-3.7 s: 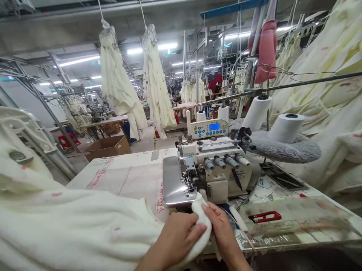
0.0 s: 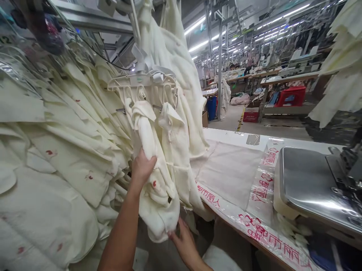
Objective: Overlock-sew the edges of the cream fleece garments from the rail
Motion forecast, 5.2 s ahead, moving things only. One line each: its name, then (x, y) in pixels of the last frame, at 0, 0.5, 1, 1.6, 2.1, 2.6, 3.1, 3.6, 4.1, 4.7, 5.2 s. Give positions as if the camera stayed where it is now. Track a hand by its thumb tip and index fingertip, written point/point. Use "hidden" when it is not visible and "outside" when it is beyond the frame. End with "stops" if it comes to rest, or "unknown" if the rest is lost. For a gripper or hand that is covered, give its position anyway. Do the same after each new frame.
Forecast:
cream fleece garment: (158, 173) (194, 173) (225, 197) (212, 166) (220, 167) (224, 172) (228, 167) (236, 174) (245, 171) (239, 176) (248, 178)
left hand: (152, 156)/(148, 150) (261, 201)/(279, 183) (241, 140)/(257, 137) outside outside (357, 209)/(359, 215) (353, 202)/(352, 209) outside/(354, 211) outside/(353, 206) outside outside
right hand: (170, 233)/(170, 221) (358, 241)/(311, 214) outside outside outside outside outside outside outside outside outside

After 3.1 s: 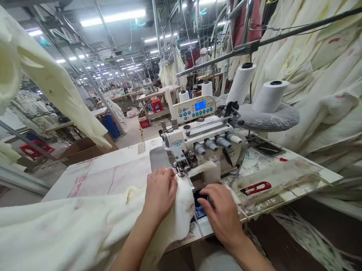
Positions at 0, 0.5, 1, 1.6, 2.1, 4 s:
cream fleece garment: (85, 230) (96, 232) (109, 214) (104, 236) (103, 237) (49, 267)
left hand: (172, 177)/(175, 180) (175, 179)/(175, 181) (176, 174)/(174, 178) (193, 227)/(197, 214) (197, 232)/(202, 225) (203, 228)/(200, 226)
right hand: (198, 196)/(199, 193) (194, 195)/(186, 191) (195, 189)/(198, 175) (201, 226)/(205, 238) (207, 229)/(210, 246) (196, 190)/(189, 192)

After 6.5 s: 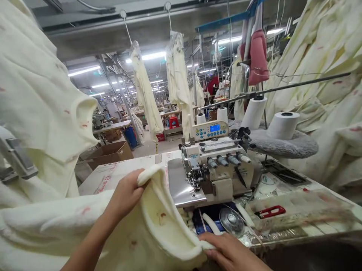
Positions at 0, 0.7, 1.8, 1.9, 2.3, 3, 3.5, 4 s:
cream fleece garment: (107, 230) (118, 218) (126, 218) (127, 216) (137, 210) (132, 214) (128, 218) (118, 222)
left hand: (143, 180)/(146, 182) (190, 191)/(191, 195) (190, 186)/(190, 191) (189, 187)/(191, 191) (191, 188)/(189, 192) (198, 232)/(207, 224) (203, 232)/(212, 228) (183, 182)/(183, 181)

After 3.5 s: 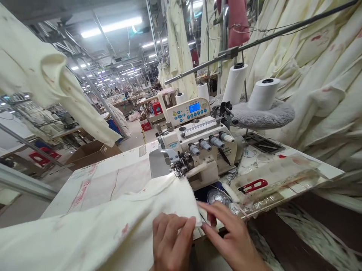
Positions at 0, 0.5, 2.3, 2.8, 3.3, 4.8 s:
cream fleece garment: (102, 233) (90, 238) outside (69, 93) stops
cream fleece garment: hidden hidden hidden hidden outside (87, 246)
left hand: (188, 228)/(196, 223) (166, 174)/(166, 172) (80, 266)/(84, 248) unknown
right hand: (204, 222)/(194, 214) (205, 205)/(199, 208) unknown

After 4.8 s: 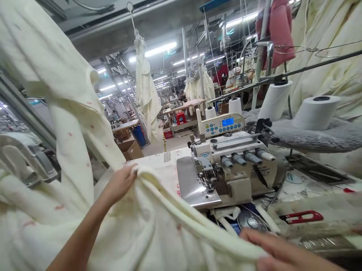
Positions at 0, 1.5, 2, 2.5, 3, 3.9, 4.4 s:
cream fleece garment: (130, 226) (148, 206) (156, 207) (158, 210) (166, 212) (151, 206) (148, 221)
left hand: (136, 167)/(141, 167) (199, 186)/(200, 192) (201, 187)/(200, 193) (202, 193)/(203, 191) (217, 230)/(226, 223) (205, 225)/(217, 210) (189, 212)/(206, 193)

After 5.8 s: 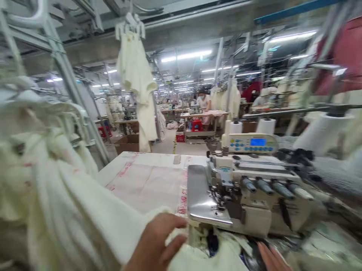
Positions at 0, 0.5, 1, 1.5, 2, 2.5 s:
cream fleece garment: (85, 215) (62, 100) stops
cream fleece garment: hidden hidden (61, 235) (85, 237) (87, 246) (78, 255)

